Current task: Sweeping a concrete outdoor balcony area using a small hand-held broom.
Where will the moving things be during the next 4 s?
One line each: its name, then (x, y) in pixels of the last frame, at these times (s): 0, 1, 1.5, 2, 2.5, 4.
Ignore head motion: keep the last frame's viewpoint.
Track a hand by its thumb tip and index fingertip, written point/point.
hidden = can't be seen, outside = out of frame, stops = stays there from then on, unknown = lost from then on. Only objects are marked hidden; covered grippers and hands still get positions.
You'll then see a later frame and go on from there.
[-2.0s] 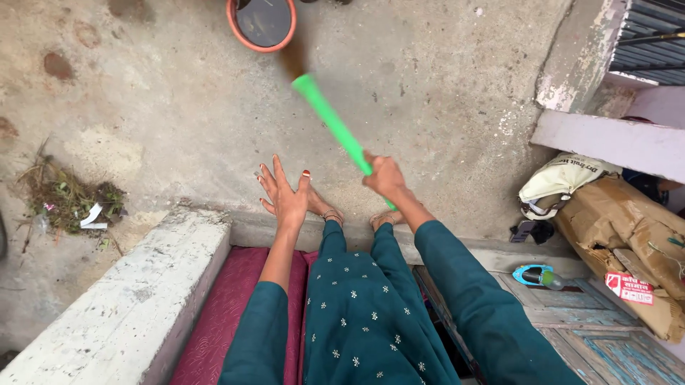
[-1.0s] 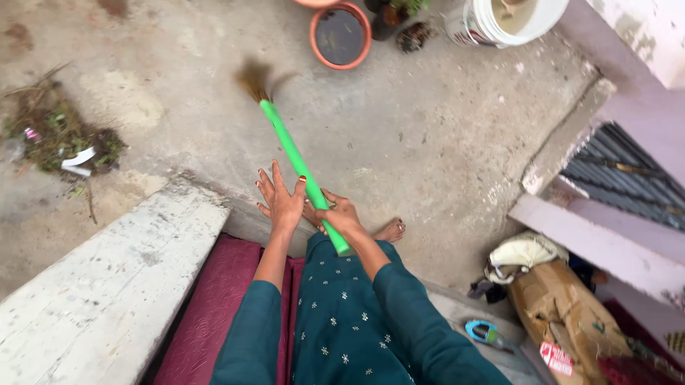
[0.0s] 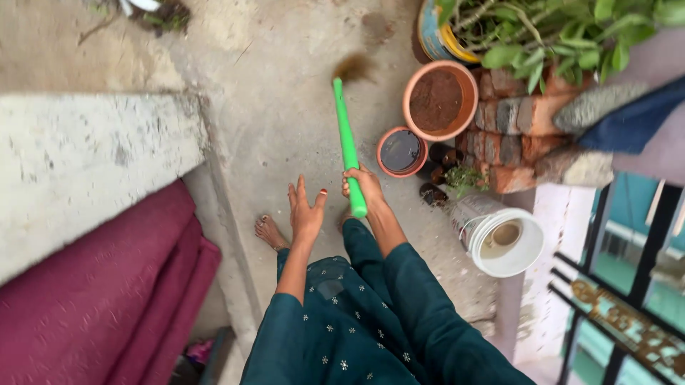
green-handled grass broom: (346, 130) (310, 215) (349, 351) (345, 311) (365, 326) (354, 300)
left hand: (324, 194)/(298, 177) (317, 286)/(292, 286) (360, 352)/(355, 346) (378, 355)/(375, 346) (392, 351)/(391, 343) (390, 372)/(389, 375)
right hand: (347, 175)/(346, 170) (336, 224)/(337, 227) (396, 354)/(393, 347) (389, 301)/(386, 295) (432, 324)/(431, 318) (412, 301)/(410, 295)

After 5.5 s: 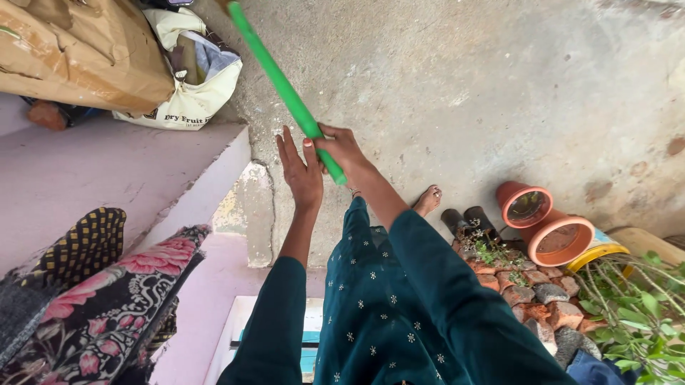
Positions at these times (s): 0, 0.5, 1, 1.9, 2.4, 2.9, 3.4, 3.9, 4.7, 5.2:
green-handled grass broom: (280, 83) (437, 109) (250, 63) (273, 45) (548, 93) (334, 74) (555, 132) (387, 106) (552, 138) (493, 151)
left hand: (307, 142)/(283, 128) (308, 149)/(285, 136) (294, 151)/(266, 139) (309, 141)/(285, 127) (351, 125)/(321, 106) (398, 110)/(358, 78) (423, 161)/(396, 122) (464, 148)/(433, 113) (482, 157)/(451, 124) (504, 157)/(473, 126)
right hand: (310, 144)/(308, 126) (400, 159)/(398, 159) (274, 118)/(277, 92) (290, 107)/(292, 83) (512, 127)/(506, 131) (353, 166)/(348, 156) (507, 158)/(499, 159) (392, 185)/(385, 185) (512, 196)/(509, 192) (493, 212)/(492, 197)

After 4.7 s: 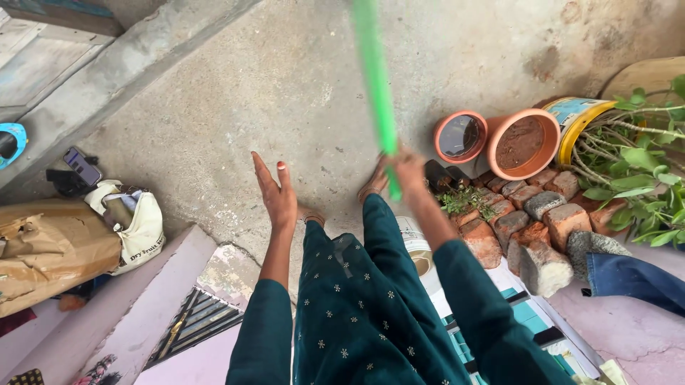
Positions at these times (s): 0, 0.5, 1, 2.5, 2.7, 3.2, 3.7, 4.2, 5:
green-handled grass broom: (378, 86) (344, 130) (386, 95) (464, 78) (498, 59) (401, 140) (439, 122) (499, 65) (431, 39)
left hand: (283, 163)/(253, 152) (296, 152)/(270, 141) (304, 150)/(284, 138) (342, 116)/(326, 108) (349, 119)/(333, 112) (344, 111)/(325, 102) (356, 118)/(344, 110) (353, 116)/(347, 111) (305, 48)/(307, 51)
right hand: (385, 157)/(384, 153) (383, 179)/(382, 164) (422, 172)/(418, 165) (469, 148)/(469, 133) (487, 142)/(486, 134) (428, 188)/(421, 176) (475, 178)/(468, 159) (502, 145)/(502, 126) (447, 118)/(445, 116)

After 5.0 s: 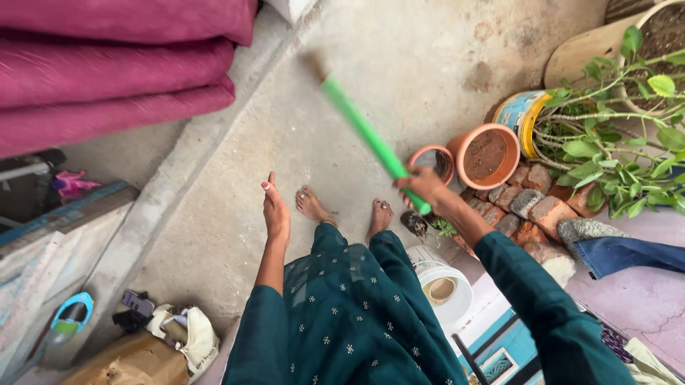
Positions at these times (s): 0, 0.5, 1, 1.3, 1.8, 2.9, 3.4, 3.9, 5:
green-handled grass broom: (362, 126) (363, 52) (378, 76) (401, 91) (353, 129) (452, 47) (440, 27) (491, 67) outside
left hand: (266, 182)/(272, 173) (266, 171)/(259, 158) (295, 135)/(291, 121) (307, 133)/(306, 120) (319, 143)/(316, 133) (408, 54)/(388, 40) (429, 31)/(405, 16) (456, 13)/outside outside
right hand: (398, 181)/(399, 176) (374, 97)/(376, 100) (398, 113)/(399, 113) (381, 125)/(379, 127) (319, 138)/(316, 142) (404, 97)/(407, 98) (415, 77)/(415, 75) (454, 80)/(455, 83) (449, 9)/(470, 2)

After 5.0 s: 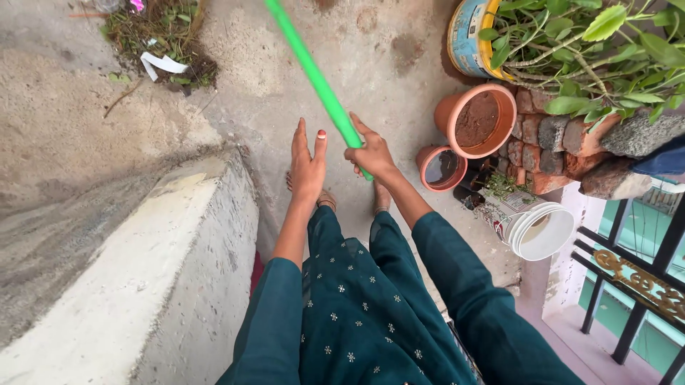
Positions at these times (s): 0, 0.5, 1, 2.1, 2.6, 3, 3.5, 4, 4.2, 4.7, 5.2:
green-handled grass broom: (316, 77) (404, 52) (345, 41) outside outside (353, 5) outside outside outside outside (244, 9)
left hand: (322, 132)/(300, 118) (302, 131)/(280, 119) (287, 123)/(268, 111) outside outside (322, 14)/outside (287, 43)/(249, 25) (268, 53)/(232, 38) (268, 50)/(231, 35) (262, 53)/(228, 39) (261, 59)/(220, 49)
right hand: (350, 157)/(353, 114) (377, 100)/(386, 92) (372, 127)/(379, 89) outside (463, 5)/outside (422, 87)/(418, 48) outside outside (356, 39)/outside (405, 28)/(414, 9) (340, 79)/(330, 47)

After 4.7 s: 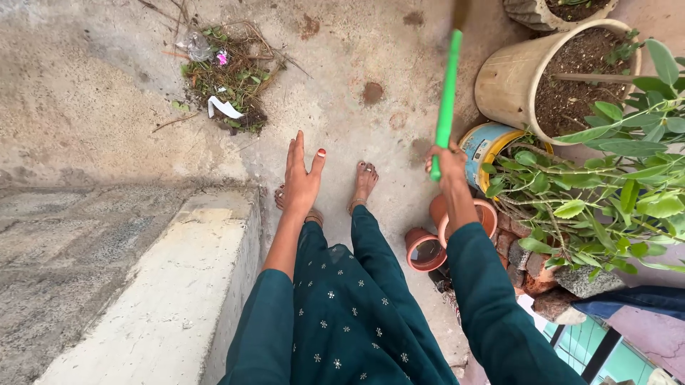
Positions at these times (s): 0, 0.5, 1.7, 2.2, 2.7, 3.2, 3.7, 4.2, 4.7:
green-handled grass broom: (449, 83) (315, 107) (348, 56) (295, 85) (329, 123) (315, 129) (283, 158) (310, 172) (276, 186)
left hand: (323, 152)/(298, 130) (319, 154)/(289, 133) (276, 151)/(241, 139) (290, 168)/(259, 155) (288, 173)/(256, 163) (295, 189)/(265, 184) (299, 205)/(271, 205) (300, 211)/(272, 210) (299, 229)/(273, 227)
right hand: (429, 151)/(439, 138) (372, 179)/(370, 151) (379, 137)/(379, 104) (354, 156)/(350, 125) (334, 182)/(335, 175) (349, 208)/(345, 179) (334, 218)/(326, 189) (336, 209)/(336, 205) (339, 244)/(332, 229)

